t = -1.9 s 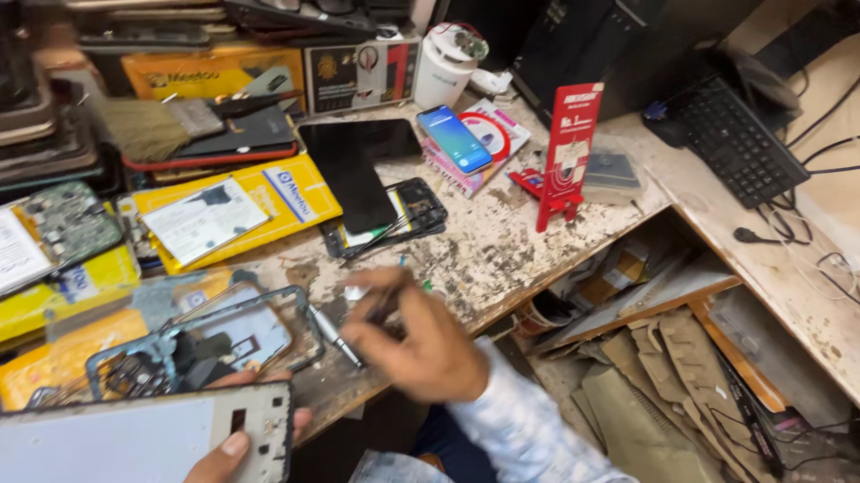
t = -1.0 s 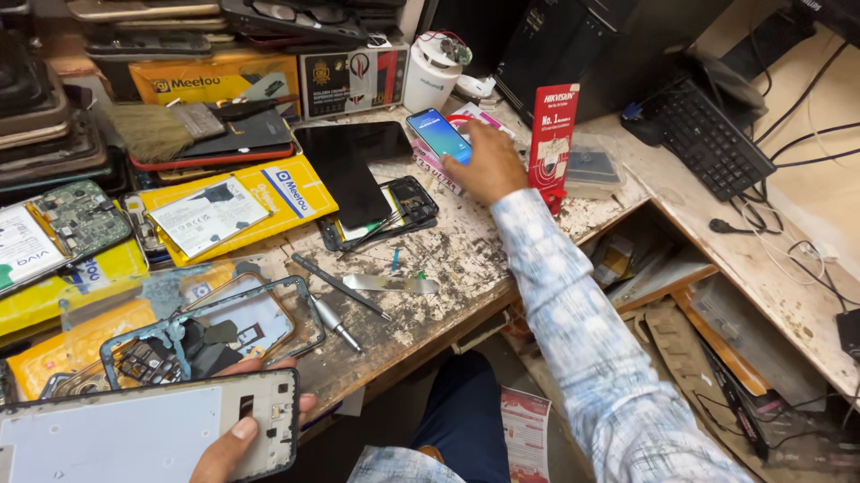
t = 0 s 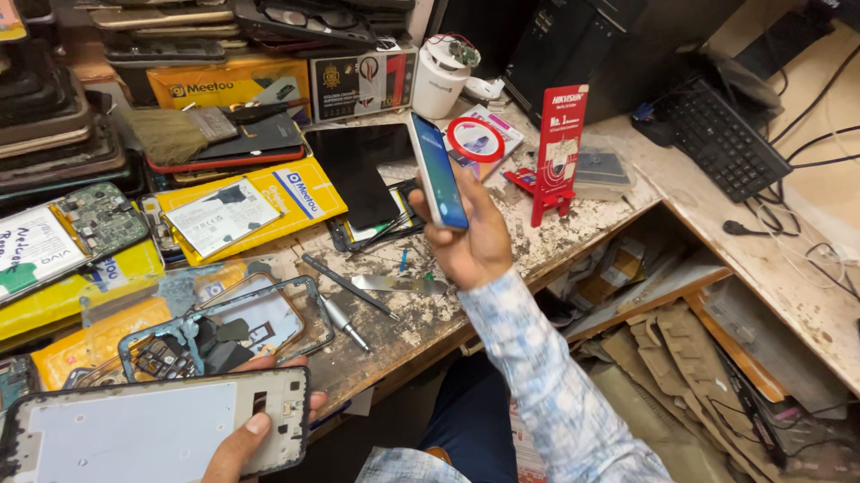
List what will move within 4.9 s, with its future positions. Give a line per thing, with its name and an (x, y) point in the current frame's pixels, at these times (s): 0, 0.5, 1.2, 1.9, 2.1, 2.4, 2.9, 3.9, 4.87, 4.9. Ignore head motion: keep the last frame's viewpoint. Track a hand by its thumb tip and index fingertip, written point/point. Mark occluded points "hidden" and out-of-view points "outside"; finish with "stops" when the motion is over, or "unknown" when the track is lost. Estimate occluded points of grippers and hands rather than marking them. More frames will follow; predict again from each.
phone chassis with white panel and black rim: (156, 433) (157, 440) (97, 399) (137, 380) (134, 386) (123, 385) (119, 389) stops
black tweezers: (348, 286) (348, 286) (348, 286) (348, 286) (348, 286) (337, 270) (339, 269) (422, 308) (396, 339) (396, 339)
smartphone with lit blue screen: (438, 172) (412, 187) hidden hidden hidden hidden hidden hidden hidden hidden
left hand: (262, 416)/(264, 359) (266, 410)/(261, 353) (214, 392)/(230, 336) (227, 389)/(244, 342) (222, 386)/(247, 337) (212, 385)/(239, 332) (208, 385)/(230, 332) (204, 383)/(221, 333) (193, 383)/(214, 337) (192, 384)/(213, 337)
right hand: (468, 172)/(435, 155) (435, 218)/(408, 174) (359, 348)/(292, 384) (324, 460)/(294, 457) (313, 410)/(301, 395) (333, 308)/(337, 292) (311, 334)/(310, 288) (314, 330)/(322, 311) (268, 352)/(260, 344) (268, 353)/(259, 345)

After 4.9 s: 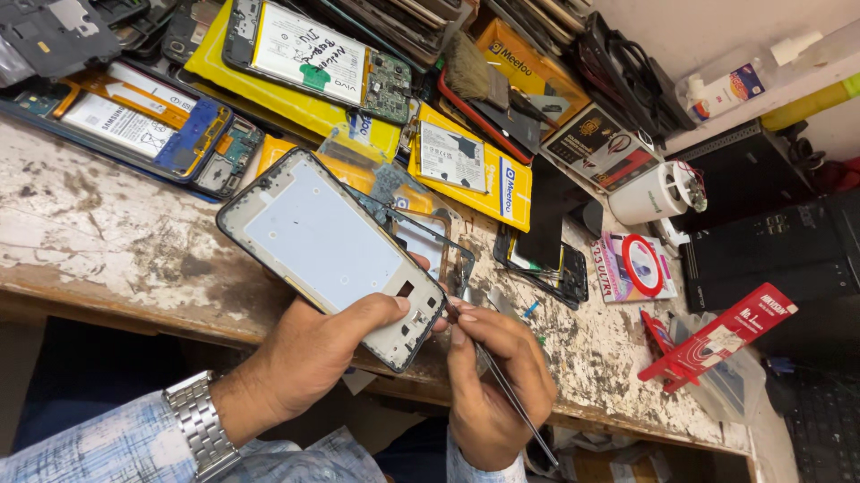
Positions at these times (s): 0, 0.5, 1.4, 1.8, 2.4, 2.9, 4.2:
black tweezers: (508, 389) (499, 375) (496, 383) (492, 368) (491, 368) (477, 362) (486, 358)
left hand: (395, 302)/(420, 274) (391, 299)/(415, 277) (395, 305)/(417, 289) (398, 310)/(420, 289) (395, 311)/(415, 294) (398, 317)/(414, 310) (397, 316)/(420, 292)
right hand: (458, 328)/(467, 319) (449, 317)/(456, 314) (447, 319)/(455, 318) (435, 306)/(448, 305) (439, 306)/(449, 306) (426, 293)/(437, 292) (428, 299)/(449, 307)

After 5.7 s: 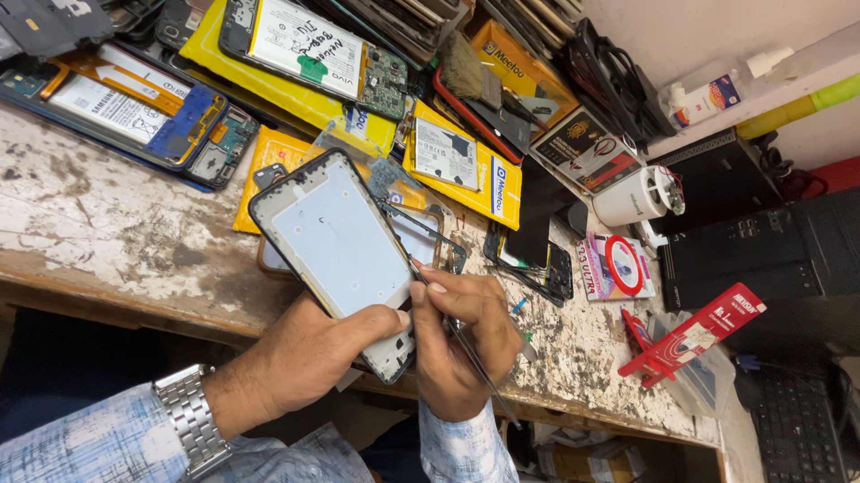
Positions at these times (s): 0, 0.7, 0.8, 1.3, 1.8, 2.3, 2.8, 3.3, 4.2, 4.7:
phone chassis with white panel and black rim: (344, 260) (339, 261) (343, 258) (348, 264) (347, 265) (351, 267) stops
black tweezers: (470, 352) (480, 367) (481, 369) (468, 355) (468, 348) (474, 353) (466, 333) (479, 333) (464, 332) (458, 328)
left hand: (394, 316)/(403, 317) (391, 317)/(414, 292) (392, 316)/(418, 283) (397, 321)/(408, 313) (394, 326)/(406, 317) (395, 325)/(407, 317) (395, 334)/(406, 323) (396, 327)/(410, 318) stops
right hand: (416, 285)/(434, 295) (422, 296)/(441, 307) (423, 298)/(442, 309) (414, 290)/(435, 295) (410, 277)/(431, 284) (414, 284)/(436, 291) (402, 262)/(426, 270) (419, 279)/(440, 282) (424, 284)/(428, 267) (421, 281)/(425, 265)

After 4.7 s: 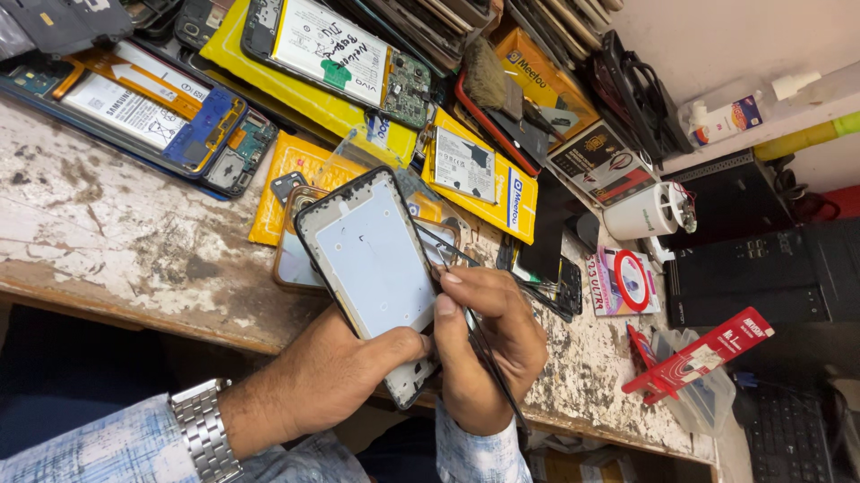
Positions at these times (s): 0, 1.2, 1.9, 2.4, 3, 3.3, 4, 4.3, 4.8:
phone chassis with white panel and black rim: (378, 279) (374, 282) (376, 283) (382, 283) (383, 287) (385, 292) (390, 295) (416, 306) (409, 343)
black tweezers: (484, 349) (478, 349) (480, 348) (482, 338) (478, 324) (479, 317) (500, 332) (511, 350) (560, 388)
left hand: (413, 343)/(425, 337) (414, 346)/(425, 337) (413, 349)/(424, 333) (412, 351)/(424, 333) (414, 354)/(429, 327) (410, 354)/(425, 331) (416, 357)/(433, 330) (443, 346)/(446, 336) (417, 327)/(441, 301)
right hand: (446, 298)/(452, 283) (440, 298)/(442, 286) (438, 295)/(442, 284) (438, 290)/(444, 278) (438, 274)/(443, 259) (434, 261)/(441, 248) (461, 289)/(463, 267) (461, 301)/(475, 289) (531, 332)/(519, 312)

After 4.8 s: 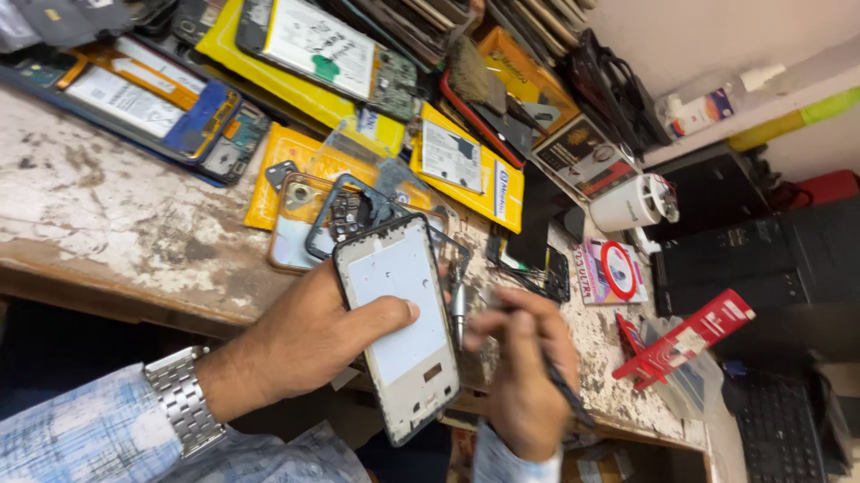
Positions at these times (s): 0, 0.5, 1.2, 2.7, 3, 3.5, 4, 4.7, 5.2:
phone chassis with white panel and black rim: (400, 326) (403, 346) (398, 335) stops
black tweezers: (548, 369) (526, 318) (474, 358) (470, 335) (475, 344) (479, 350) (471, 345) stops
left hand: (408, 310)/(432, 286) (410, 336)/(425, 321) (404, 315)/(426, 268) (401, 324)/(412, 307) (400, 322)/(410, 308) (401, 319)/(412, 305) (400, 318)/(414, 300) (400, 318)/(415, 296) (399, 317)/(412, 303)
right hand: (520, 316)/(508, 298) (532, 297)/(507, 303) (444, 321)/(463, 302) (439, 297)/(449, 288) (444, 307)/(453, 297) (448, 310)/(456, 305) (441, 302)/(446, 297) (440, 302)/(451, 296) (439, 297)/(450, 291)

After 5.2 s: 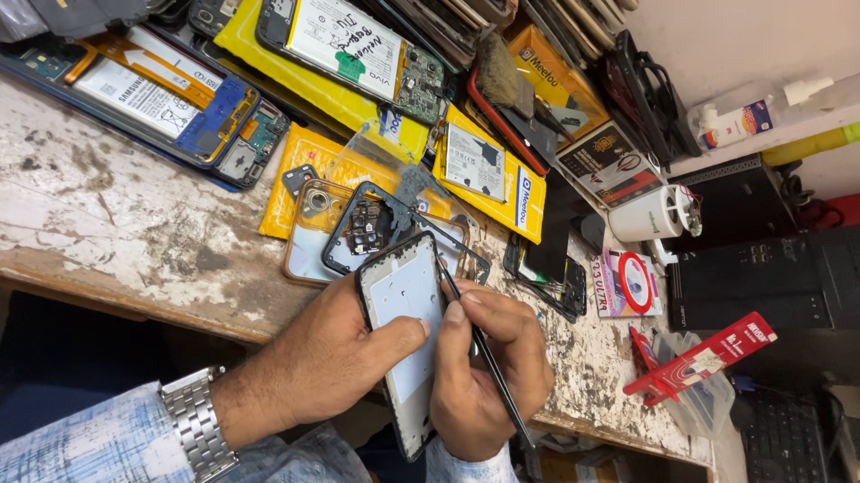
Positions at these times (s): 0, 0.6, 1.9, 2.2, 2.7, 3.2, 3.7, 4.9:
phone chassis with white panel and black rim: (410, 342) (406, 341) (404, 346) (404, 344) (407, 345) (411, 345) (412, 347) (412, 364)
black tweezers: (486, 356) (488, 356) (478, 340) (497, 328) (528, 322) (531, 328) (535, 353) (510, 343)
left hand: (414, 327)/(426, 311) (413, 320)/(427, 308) (409, 325)/(416, 312) (411, 324)/(428, 302) (412, 328)/(436, 302) (417, 319)/(450, 275) (419, 323)/(457, 274) (417, 338)/(437, 313)
right hand: (456, 308)/(468, 303) (458, 306)/(470, 301) (444, 290)/(456, 286) (460, 289)/(469, 285) (511, 301)/(511, 283) (535, 300)/(521, 279) (534, 321)/(519, 309) (475, 299)/(496, 294)

